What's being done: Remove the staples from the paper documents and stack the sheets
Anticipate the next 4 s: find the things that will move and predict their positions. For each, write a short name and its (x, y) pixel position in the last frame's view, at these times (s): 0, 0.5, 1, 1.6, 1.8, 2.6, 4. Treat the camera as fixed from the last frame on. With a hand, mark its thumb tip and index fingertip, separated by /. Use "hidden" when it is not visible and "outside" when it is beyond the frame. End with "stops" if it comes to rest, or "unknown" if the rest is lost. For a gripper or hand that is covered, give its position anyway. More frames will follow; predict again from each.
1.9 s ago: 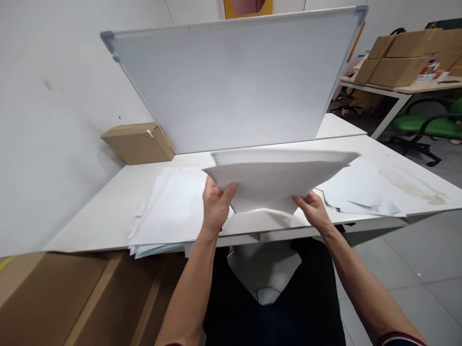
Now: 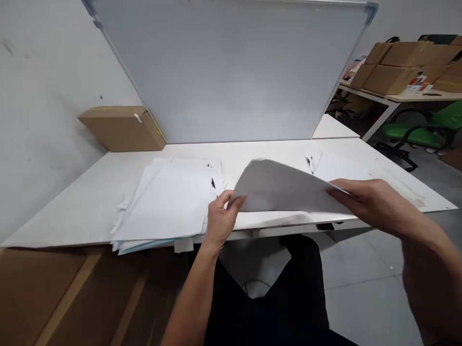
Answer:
white paper set: (285, 187) (285, 245) (289, 230) (286, 226) (303, 216) (340, 181) (340, 181)
white paper set: (172, 199) (172, 199) (172, 199) (172, 199) (172, 199) (172, 199) (271, 230)
left hand: (244, 198)/(242, 198) (247, 211)/(240, 195) (246, 204)/(240, 190) (247, 202)/(245, 189) (248, 201)/(243, 187) (206, 240)/(206, 234) (231, 223)/(233, 215)
right hand: (331, 195)/(334, 198) (305, 246)/(300, 250) (305, 238)/(302, 243) (303, 236)/(301, 240) (320, 228)/(318, 229) (357, 185)/(361, 179) (293, 236)/(286, 233)

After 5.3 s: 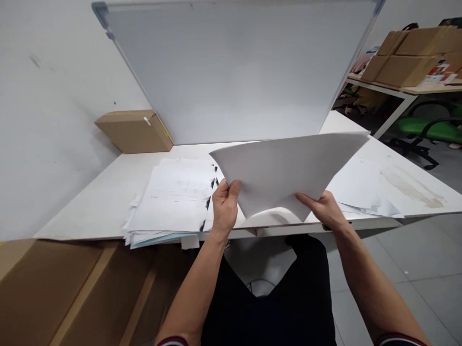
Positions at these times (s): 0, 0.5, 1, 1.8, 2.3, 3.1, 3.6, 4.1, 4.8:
white paper set: (282, 175) (276, 209) (295, 216) (293, 245) (288, 238) (330, 196) (346, 182) stops
ink-smudged paper set: (175, 196) (175, 196) (175, 196) (175, 196) (175, 196) (175, 196) (175, 196) (176, 195) (264, 223)
right hand: (300, 194)/(296, 193) (331, 199)/(320, 207) unknown

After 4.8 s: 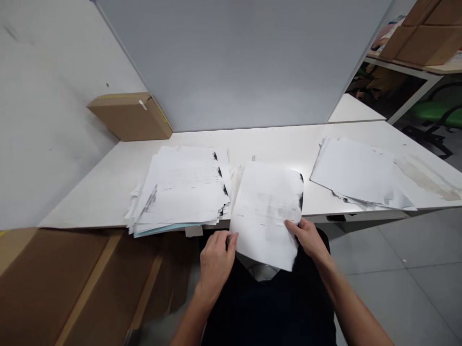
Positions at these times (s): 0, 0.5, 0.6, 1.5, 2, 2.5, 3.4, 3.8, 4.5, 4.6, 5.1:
ink-smudged paper set: (268, 214) (276, 222) (274, 222) (275, 166) (274, 157) (290, 193) (293, 225) (293, 229) (291, 224) (291, 224) (352, 178)
left hand: (235, 236)/(233, 239) (244, 226)/(245, 226) (245, 225)/(246, 225) (243, 178)/(241, 168) (235, 174)/(234, 167) (251, 198)/(248, 186) (250, 202)/(241, 187) (255, 206)/(254, 201) (249, 190)/(251, 176) (248, 189)/(252, 178) (228, 205)/(230, 197)
right hand: (286, 221)/(282, 218) (300, 230)/(290, 229) (300, 231)/(291, 230) (301, 182)/(296, 174) (298, 187)/(294, 183) (333, 175)/(334, 182) (321, 232)/(318, 238) (316, 238)/(315, 243) (314, 235)/(311, 237) (314, 235)/(311, 237) (375, 199)/(372, 200)

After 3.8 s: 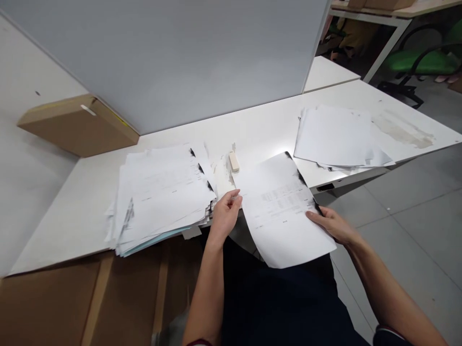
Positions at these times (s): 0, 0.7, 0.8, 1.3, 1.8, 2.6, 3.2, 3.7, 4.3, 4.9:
ink-smudged paper set: (282, 210) (280, 206) (280, 206) (331, 147) (344, 140) stops
ink-smudged paper set: (167, 189) (167, 189) (167, 189) (167, 189) (167, 189) (223, 196) (279, 212) (276, 214) (273, 174) (253, 150)
left hand: (241, 197)/(240, 191) (233, 181)/(232, 166) (232, 181)/(234, 169) (212, 203)/(212, 194) (204, 205)/(201, 198) (243, 230)/(247, 232) (233, 228)/(239, 234) (247, 214)/(247, 210) (235, 206)/(232, 194) (213, 175)/(212, 164)
right hand: (306, 213)/(306, 217) (304, 210)/(302, 213) (304, 210)/(302, 213) (355, 162)/(354, 164) (389, 145)/(416, 131) (259, 191)/(248, 201) (306, 216)/(303, 220) (301, 223)/(298, 222) (307, 190)/(305, 180) (279, 167)/(274, 158)

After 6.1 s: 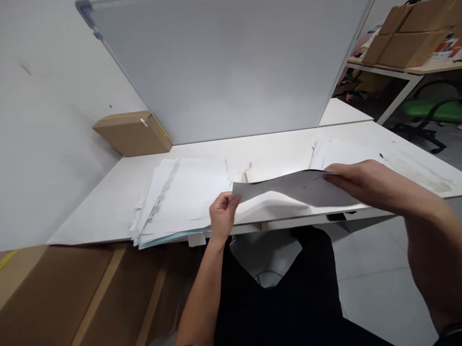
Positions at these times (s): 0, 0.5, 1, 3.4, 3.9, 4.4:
ink-smudged paper set: (292, 187) (297, 228) (296, 227) (359, 166) (347, 170) (347, 170)
white paper set with gray streak: (182, 196) (182, 196) (182, 196) (195, 192) (225, 204) (240, 234)
left hand: (238, 197)/(236, 197) (254, 208)/(243, 193) (252, 203)/(249, 194) (212, 209)/(214, 204) (250, 223)/(253, 218) (278, 270)/(283, 271)
right hand: (325, 180)/(335, 186) (321, 230)/(317, 235) (319, 233)/(314, 235) (385, 189)/(387, 180) (318, 205)/(312, 210) (264, 228)/(263, 231)

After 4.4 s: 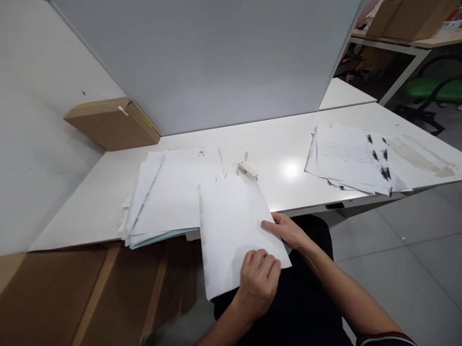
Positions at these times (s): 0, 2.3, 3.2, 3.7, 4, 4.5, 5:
white paper set with gray streak: (237, 231) (291, 182) (313, 220) (312, 221) (311, 220) (319, 205) hidden
left hand: (277, 265)/(282, 267) (241, 192)/(241, 189) (243, 182)/(255, 171) (243, 182)/(255, 172) (243, 182)/(255, 172) (244, 182)/(256, 171) (216, 220)/(207, 207)
right hand: (262, 223)/(261, 225) (335, 172)/(339, 174) (331, 213)/(331, 219) (330, 211)/(327, 215) (329, 210)/(329, 216) (341, 205)/(340, 208) unknown

